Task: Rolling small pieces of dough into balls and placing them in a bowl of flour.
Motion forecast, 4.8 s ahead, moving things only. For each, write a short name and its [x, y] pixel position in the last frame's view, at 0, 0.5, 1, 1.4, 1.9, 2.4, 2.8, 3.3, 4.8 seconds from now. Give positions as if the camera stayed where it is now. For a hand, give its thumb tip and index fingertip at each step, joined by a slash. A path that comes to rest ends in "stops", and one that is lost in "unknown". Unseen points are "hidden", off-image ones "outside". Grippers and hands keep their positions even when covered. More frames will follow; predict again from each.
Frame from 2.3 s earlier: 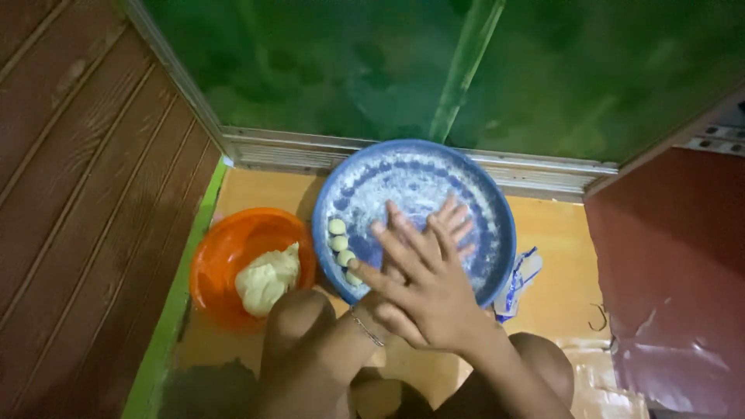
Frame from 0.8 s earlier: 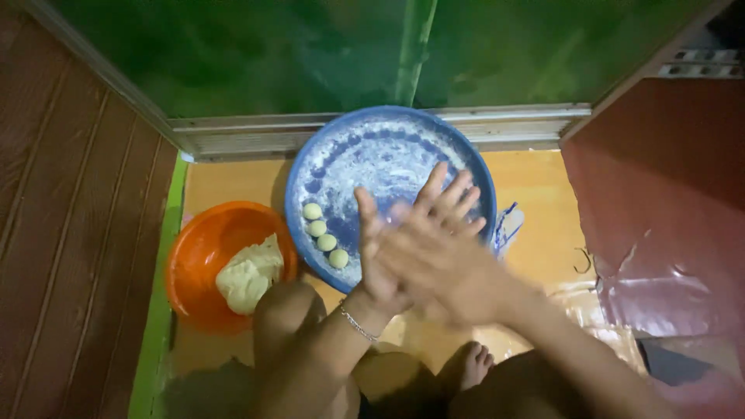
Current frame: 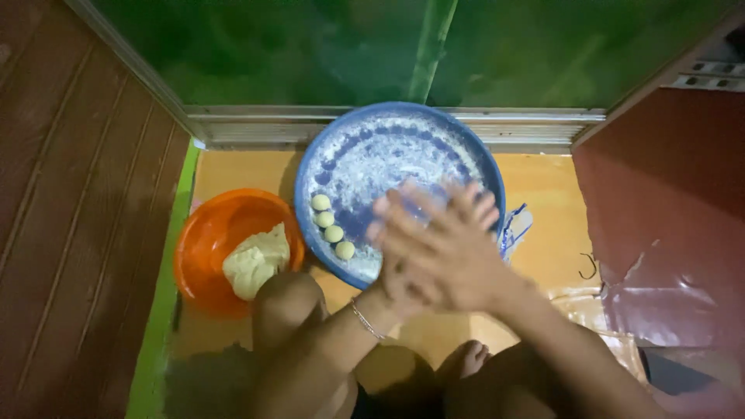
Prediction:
left hand: [368, 194]/[455, 176] [361, 192]/[444, 158] [365, 178]/[443, 165] [360, 187]/[453, 162] [348, 179]/[441, 155] [363, 183]/[451, 171] [372, 201]/[452, 176] [361, 175]/[454, 175] [365, 187]/[454, 168]
right hand: [398, 270]/[371, 226] [364, 297]/[334, 262] [409, 238]/[383, 195] [421, 255]/[388, 193] [384, 283]/[350, 240] [407, 238]/[382, 190] [392, 266]/[357, 228] [485, 193]/[435, 147] [407, 261]/[374, 217]

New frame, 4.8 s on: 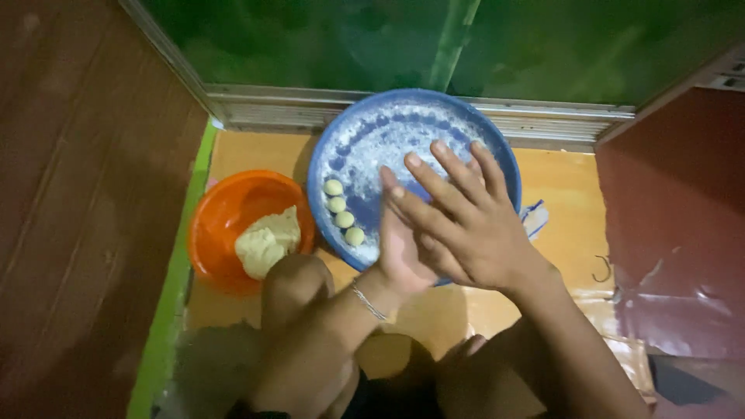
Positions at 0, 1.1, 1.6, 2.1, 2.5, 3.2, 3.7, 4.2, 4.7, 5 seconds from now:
left hand: [380, 172]/[473, 158] [413, 177]/[449, 160] [364, 168]/[463, 150] [373, 165]/[465, 152] [370, 169]/[466, 159] [389, 169]/[467, 150] [401, 204]/[468, 174] [376, 180]/[455, 152] [364, 168]/[441, 162] [363, 166]/[445, 151]
right hand: [418, 250]/[388, 203] [398, 256]/[366, 222] [406, 255]/[378, 210] [440, 263]/[400, 186] [502, 217]/[459, 151] [400, 266]/[369, 226] [399, 257]/[370, 207] [383, 275]/[360, 225] [409, 242]/[383, 185] [407, 244]/[387, 189]

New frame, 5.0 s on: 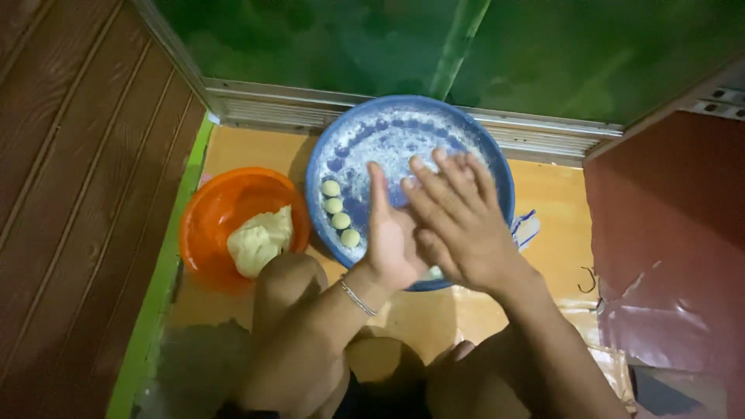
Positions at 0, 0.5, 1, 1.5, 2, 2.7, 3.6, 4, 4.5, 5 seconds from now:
left hand: [372, 170]/[451, 159] [388, 179]/[468, 172] [376, 175]/[466, 160] [403, 189]/[476, 184] [373, 182]/[468, 166] [375, 181]/[470, 171] [377, 167]/[483, 164] [403, 186]/[447, 181] [374, 182]/[472, 169] [418, 185]/[499, 199]
right hand: [413, 247]/[395, 193] [401, 274]/[372, 226] [405, 262]/[382, 217] [418, 251]/[393, 206] [388, 292]/[360, 248] [386, 295]/[369, 271] [479, 225]/[449, 184] [395, 304]/[360, 252] [407, 263]/[391, 241] [409, 286]/[387, 246]

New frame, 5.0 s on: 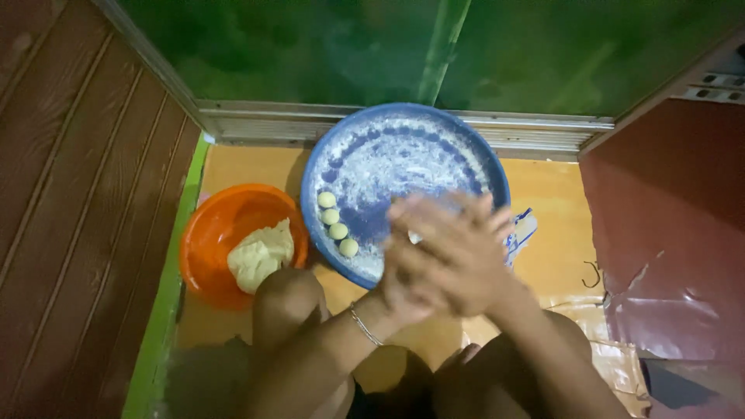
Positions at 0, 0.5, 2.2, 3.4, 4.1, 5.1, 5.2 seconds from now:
left hand: [401, 190]/[485, 198] [352, 185]/[455, 167] [397, 199]/[424, 199] [375, 190]/[446, 190] [362, 185]/[475, 188] [348, 190]/[451, 176] [348, 198]/[448, 170]
right hand: [399, 292]/[375, 252] [396, 320]/[379, 286] [406, 283]/[377, 254] [406, 308]/[379, 269] [411, 273]/[398, 239] [411, 276]/[389, 238] [393, 307]/[365, 272]

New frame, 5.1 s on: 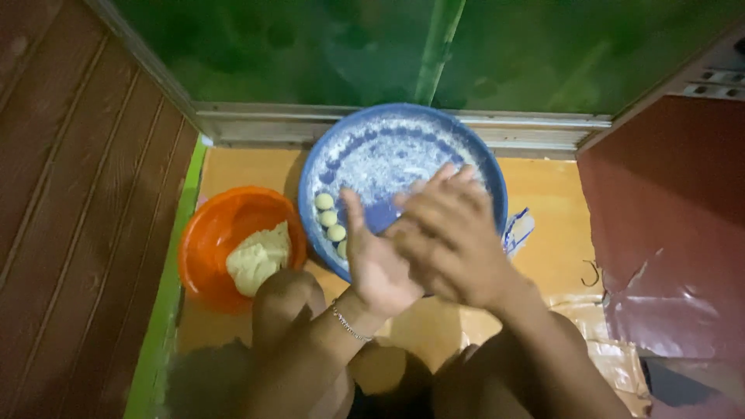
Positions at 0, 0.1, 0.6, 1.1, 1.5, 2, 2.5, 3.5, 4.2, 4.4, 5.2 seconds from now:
left hand: [345, 192]/[446, 178] [345, 201]/[444, 173] [347, 188]/[447, 173] [422, 203]/[472, 192] [374, 198]/[459, 194] [380, 207]/[460, 191] [377, 195]/[463, 197] [346, 199]/[442, 175] [365, 187]/[465, 186] [364, 195]/[460, 186] [356, 185]/[460, 183]
right hand: [407, 277]/[385, 239] [390, 308]/[362, 273] [489, 247]/[449, 186] [390, 297]/[364, 250] [414, 262]/[390, 218] [433, 262]/[412, 192] [427, 293]/[388, 235] [406, 312]/[366, 261] [446, 292]/[404, 231] [457, 283]/[425, 204] [567, 231]/[468, 155]

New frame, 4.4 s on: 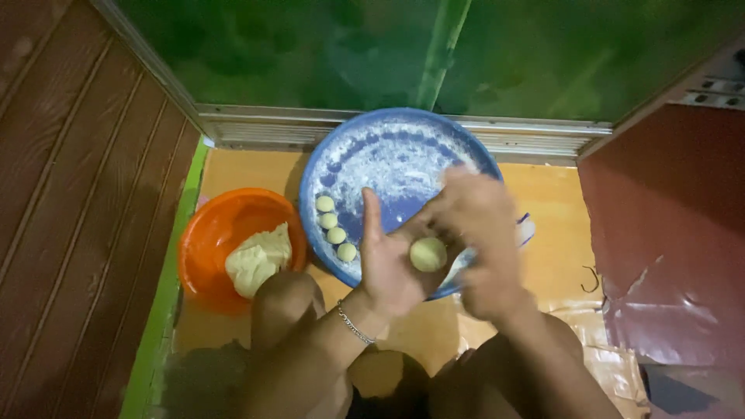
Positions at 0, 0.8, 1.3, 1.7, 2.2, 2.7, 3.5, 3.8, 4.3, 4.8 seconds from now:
small pale dough ball: [427, 254] [422, 249] [426, 255] [427, 257] [429, 259] [424, 259] [422, 253] [411, 247] [385, 232] [395, 233]
left hand: [361, 195]/[457, 185] [352, 184]/[457, 182] [368, 197]/[442, 187] [368, 185]/[462, 187] [361, 194]/[457, 197] [371, 192]/[454, 187] [351, 185]/[461, 183] [340, 182]/[448, 173] [310, 176]/[412, 158] [329, 184]/[404, 162]
right hand: [453, 283]/[422, 203] [565, 231]/[465, 153] [412, 288]/[391, 204] [406, 273]/[383, 206] [451, 234]/[423, 198] [425, 274]/[397, 201] [534, 216]/[476, 154] [491, 267]/[465, 171] [535, 209]/[472, 140] [414, 259]/[395, 181]

